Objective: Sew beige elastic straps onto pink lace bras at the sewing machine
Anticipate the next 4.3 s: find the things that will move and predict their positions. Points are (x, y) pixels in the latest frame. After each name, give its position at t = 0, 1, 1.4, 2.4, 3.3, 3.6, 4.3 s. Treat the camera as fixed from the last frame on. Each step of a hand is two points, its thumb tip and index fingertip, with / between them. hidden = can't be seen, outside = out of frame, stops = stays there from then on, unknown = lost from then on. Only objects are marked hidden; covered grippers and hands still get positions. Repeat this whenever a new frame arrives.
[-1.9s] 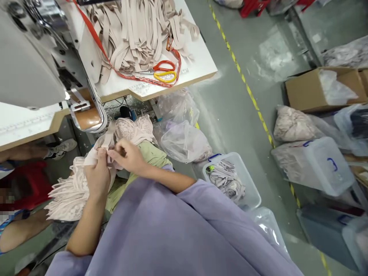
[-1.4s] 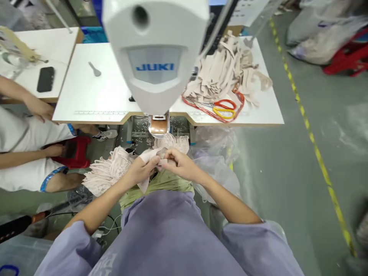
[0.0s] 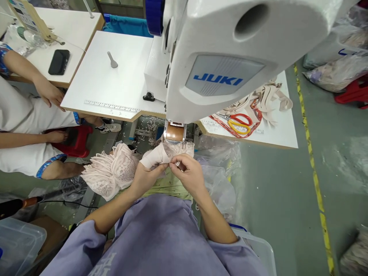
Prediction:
pink lace bra: (156, 157) (159, 154) (161, 154) (163, 154) (150, 131) (153, 130) (155, 132)
left hand: (169, 163)/(169, 158) (166, 161)/(165, 161) (170, 166)/(172, 161) (176, 157)/(168, 160) (162, 152)/(166, 138) (161, 145)/(163, 134) (164, 151)/(173, 137)
right hand: (171, 164)/(171, 165) (179, 162)/(180, 159) (176, 167)/(179, 166) (174, 160)/(174, 163) (183, 131)/(189, 137) (179, 136)/(178, 132) (188, 138)/(177, 135)

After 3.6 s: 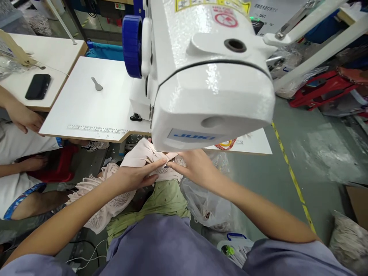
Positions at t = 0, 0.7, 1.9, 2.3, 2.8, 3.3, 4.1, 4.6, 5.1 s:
pink lace bra: (144, 156) (145, 158) (143, 157) (143, 156) (144, 161) (144, 161) (177, 185) (157, 190) (161, 186)
left hand: (153, 171)/(154, 159) (157, 177)/(164, 161) (165, 169)/(164, 161) (164, 170)/(160, 169) (165, 171)/(162, 168) (162, 174)/(160, 158) (172, 215)/(179, 195) (162, 183)/(164, 193) (161, 184)/(161, 196)
right hand: (169, 161)/(168, 156) (178, 162)/(167, 160) unknown

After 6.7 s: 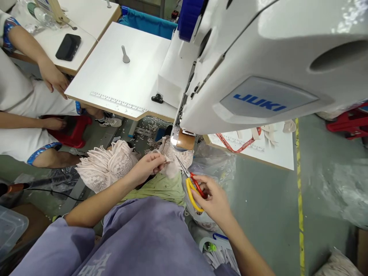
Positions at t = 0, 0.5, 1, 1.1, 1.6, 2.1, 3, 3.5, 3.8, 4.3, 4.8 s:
pink lace bra: (171, 163) (166, 162) (167, 160) (167, 161) (165, 170) (172, 178) (157, 148) (157, 148) (152, 147) stops
red and yellow scissors: (191, 186) (181, 181) (190, 182) (198, 183) (247, 132) stops
left hand: (167, 159)/(164, 166) (168, 156)/(164, 166) (165, 154)/(161, 163) (165, 154)/(160, 164) (174, 168)/(176, 172) (161, 180)/(175, 157) (176, 158)/(184, 141) (176, 158)/(183, 139) (176, 158)/(180, 134) (176, 160)/(183, 135) (180, 162)/(188, 137)
right hand: (192, 190)/(191, 179) (180, 185)/(180, 173) (190, 185)/(189, 176) (199, 182)/(198, 174) (182, 169)/(177, 164) (193, 166)/(184, 164) unknown

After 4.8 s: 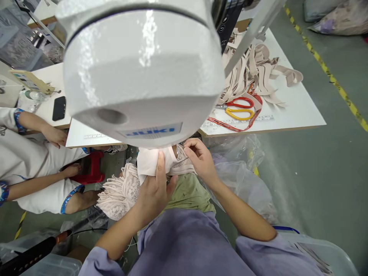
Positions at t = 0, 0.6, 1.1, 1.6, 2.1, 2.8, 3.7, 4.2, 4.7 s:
pink lace bra: (154, 161) (155, 159) (187, 177) (214, 186) (187, 159) (190, 158) (190, 158) (190, 158) hidden
pink lace bra: hidden hidden (134, 190) (134, 190) (134, 190) (132, 216) (189, 199) (189, 205) (181, 208)
beige elastic strap: hidden hidden hidden hidden hidden hidden hidden (225, 92) (198, 177)
left hand: (174, 177)/(164, 154) (178, 180)/(170, 161) (192, 218)/(186, 188) unknown
right hand: (185, 148)/(185, 149) (173, 166)/(178, 159) (198, 183)/(195, 189) (258, 203)/(246, 196) (207, 161)/(215, 153) (161, 214)/(159, 190) (205, 76)/(209, 78) (222, 96)/(226, 97) (188, 188)/(191, 183)

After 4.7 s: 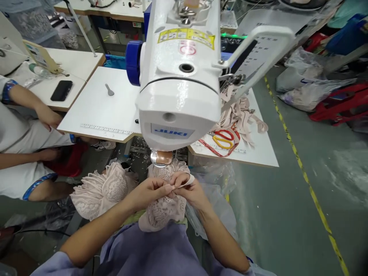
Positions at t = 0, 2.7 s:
pink lace bra: (163, 207) (164, 177)
left hand: (171, 184)/(171, 196) (157, 164)/(162, 161)
right hand: (173, 190)/(176, 187) (169, 138)/(170, 140)

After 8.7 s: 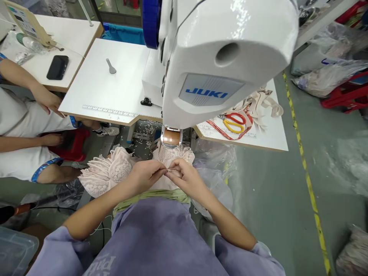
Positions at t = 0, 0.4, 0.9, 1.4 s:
pink lace bra: (166, 173) (167, 176) (167, 178) (163, 181)
beige elastic strap: (170, 170) (172, 165) (163, 175) (166, 172)
right hand: (167, 173)/(169, 170) (175, 167)/(174, 167) (165, 184)/(163, 187) (166, 175)/(163, 177)

